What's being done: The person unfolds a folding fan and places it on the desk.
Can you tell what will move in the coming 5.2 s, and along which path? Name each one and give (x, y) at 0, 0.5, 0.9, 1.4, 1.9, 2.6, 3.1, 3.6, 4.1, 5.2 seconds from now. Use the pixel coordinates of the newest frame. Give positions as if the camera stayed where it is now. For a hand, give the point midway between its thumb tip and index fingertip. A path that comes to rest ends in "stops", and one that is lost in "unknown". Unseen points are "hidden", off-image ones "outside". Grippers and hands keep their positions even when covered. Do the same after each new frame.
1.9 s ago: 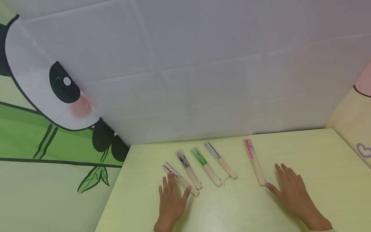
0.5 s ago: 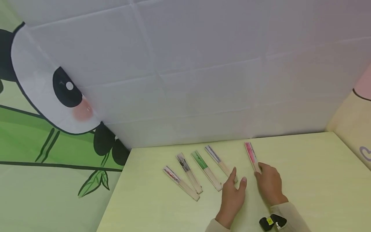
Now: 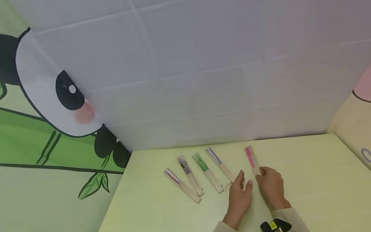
pink folding fan: (255, 168) (248, 180) (247, 186) (246, 187) (247, 184) (249, 178) (253, 173) (261, 161) (272, 152) (292, 150)
left hand: (241, 174) (240, 179) (242, 185) (240, 187) (236, 185) (233, 186) (232, 186) (237, 175) (247, 167) (265, 165)
right hand: (253, 170) (246, 183) (244, 186) (244, 186) (250, 183) (260, 180) (268, 179) (278, 169) (292, 163) (308, 154)

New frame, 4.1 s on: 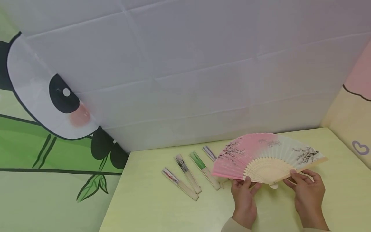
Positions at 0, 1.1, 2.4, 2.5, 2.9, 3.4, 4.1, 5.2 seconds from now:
pink folding fan: (267, 159) (290, 157) (285, 156) (285, 156) (287, 162) stops
white folding fan with red flowers: (210, 154) (210, 154) (210, 154) (210, 154) (210, 154) (210, 154) (210, 154) (214, 184)
left hand: (243, 172) (262, 170) (254, 173) (252, 173) (241, 171) (230, 167) (208, 171) (204, 173)
right hand: (290, 169) (309, 160) (308, 161) (305, 161) (282, 160) (261, 162) (234, 168) (217, 169)

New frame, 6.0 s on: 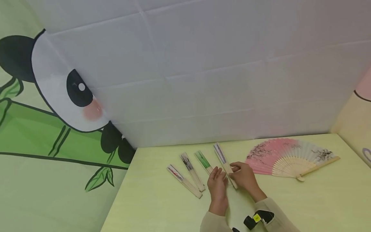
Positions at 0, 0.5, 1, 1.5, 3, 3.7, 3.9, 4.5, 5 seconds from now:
white folding fan with red flowers: (225, 166) (225, 169) (229, 172) (233, 174) (234, 173) (238, 172) (240, 171) (246, 170) (259, 171)
left hand: (215, 168) (217, 169) (225, 173) (228, 175) (227, 176) (218, 177) (217, 178) (219, 178) (233, 182)
right hand: (225, 169) (224, 173) (226, 173) (229, 173) (235, 175) (246, 176) (249, 177) (259, 178) (276, 184)

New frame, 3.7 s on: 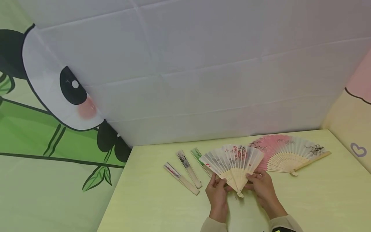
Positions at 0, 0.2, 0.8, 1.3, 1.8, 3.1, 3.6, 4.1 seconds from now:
white folding fan with red flowers: (234, 168) (236, 168) (242, 166) (254, 168) (278, 172) (314, 200) stops
left hand: (215, 174) (214, 175) (216, 175) (230, 178) (252, 186) (286, 219) (277, 215) (249, 194)
right hand: (242, 172) (245, 173) (255, 174) (271, 180) (296, 186) unknown

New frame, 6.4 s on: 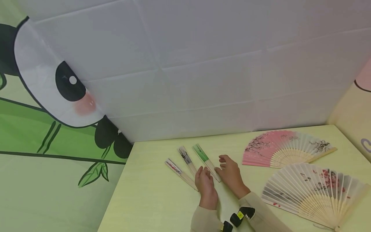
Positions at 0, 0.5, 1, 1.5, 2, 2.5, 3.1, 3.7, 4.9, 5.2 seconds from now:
green folding fan: (208, 162) (210, 163) (218, 168) (224, 172) (227, 170) (228, 167) (229, 165) (234, 163) (244, 167) (248, 171)
left hand: (198, 166) (199, 167) (207, 169) (217, 171) (217, 171) (210, 171) (206, 172) (207, 175) (216, 181) (217, 184)
right hand: (212, 162) (209, 165) (215, 170) (221, 173) (226, 170) (233, 167) (240, 168) (249, 170) (262, 179) (269, 176)

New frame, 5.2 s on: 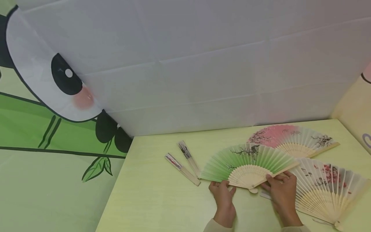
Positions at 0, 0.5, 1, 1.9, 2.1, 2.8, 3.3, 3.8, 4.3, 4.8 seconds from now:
gray floral folding fan: (190, 159) (190, 159) (190, 159) (190, 159) (190, 159) (189, 159) (189, 158) (194, 161) (203, 159) (204, 156)
left hand: (217, 179) (214, 183) (198, 170) (177, 167) (176, 165) (179, 163) (180, 163) (188, 160) (196, 160) (192, 162)
right hand: (270, 172) (270, 171) (243, 161) (201, 156) (194, 157) (189, 161) (188, 163) (193, 163) (203, 158) (211, 155)

